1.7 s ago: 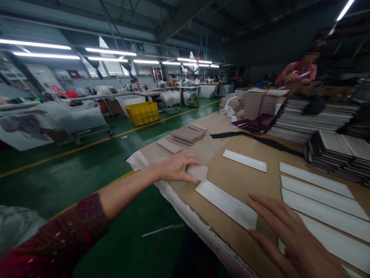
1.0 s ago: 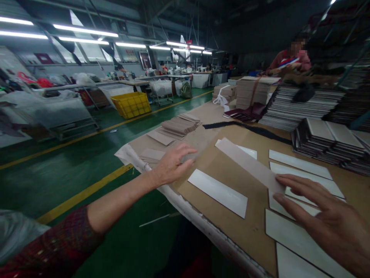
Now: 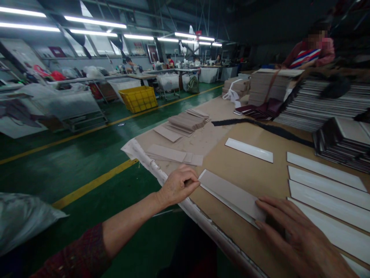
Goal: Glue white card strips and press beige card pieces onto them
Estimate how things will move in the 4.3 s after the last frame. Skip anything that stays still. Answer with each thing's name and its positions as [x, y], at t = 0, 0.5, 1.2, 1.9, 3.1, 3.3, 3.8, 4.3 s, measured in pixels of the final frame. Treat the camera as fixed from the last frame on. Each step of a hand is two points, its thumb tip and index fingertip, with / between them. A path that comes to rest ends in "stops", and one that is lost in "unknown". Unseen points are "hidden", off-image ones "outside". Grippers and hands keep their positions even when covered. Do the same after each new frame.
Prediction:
left hand: [200, 182]/[198, 185] [199, 183]/[197, 186] [199, 182]/[198, 185] [199, 182]/[206, 180] stops

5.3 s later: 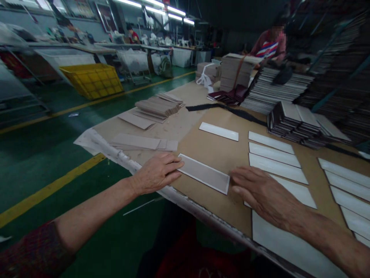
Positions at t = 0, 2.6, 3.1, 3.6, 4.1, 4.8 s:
white card strip: [203, 174] [334, 112] [342, 115] stops
beige card piece: [203, 174] [334, 112] [342, 114] stops
white card strip: [219, 131] [219, 131] [216, 130] [196, 171] [194, 179] [193, 180]
beige card piece: [136, 141] [136, 141] [136, 141] [136, 141] [136, 143] [177, 161]
right hand: [232, 190]/[227, 183] [317, 116]/[320, 112] [223, 139]/[222, 132] [212, 182]/[206, 170] [217, 194]/[207, 183] [208, 181]/[202, 161]

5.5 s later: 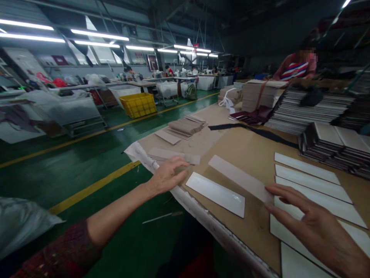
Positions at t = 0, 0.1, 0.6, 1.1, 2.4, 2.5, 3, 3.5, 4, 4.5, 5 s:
beige card piece: [240, 178] [234, 186] [219, 193] [217, 194] [216, 194] [216, 194] [216, 194] [214, 192] stops
left hand: [188, 170]/[192, 167] [189, 179]/[192, 176] [192, 186]/[191, 182] [192, 187]/[191, 181] [192, 187]/[193, 181] stops
right hand: [266, 203]/[264, 189] [263, 212]/[260, 196] [245, 212]/[241, 199] [242, 210]/[238, 198] [240, 211]/[236, 199] [240, 211]/[236, 200] [240, 211]/[236, 200] [240, 210]/[235, 198] [242, 212]/[231, 202] [242, 215]/[231, 203] [234, 219]/[230, 203]

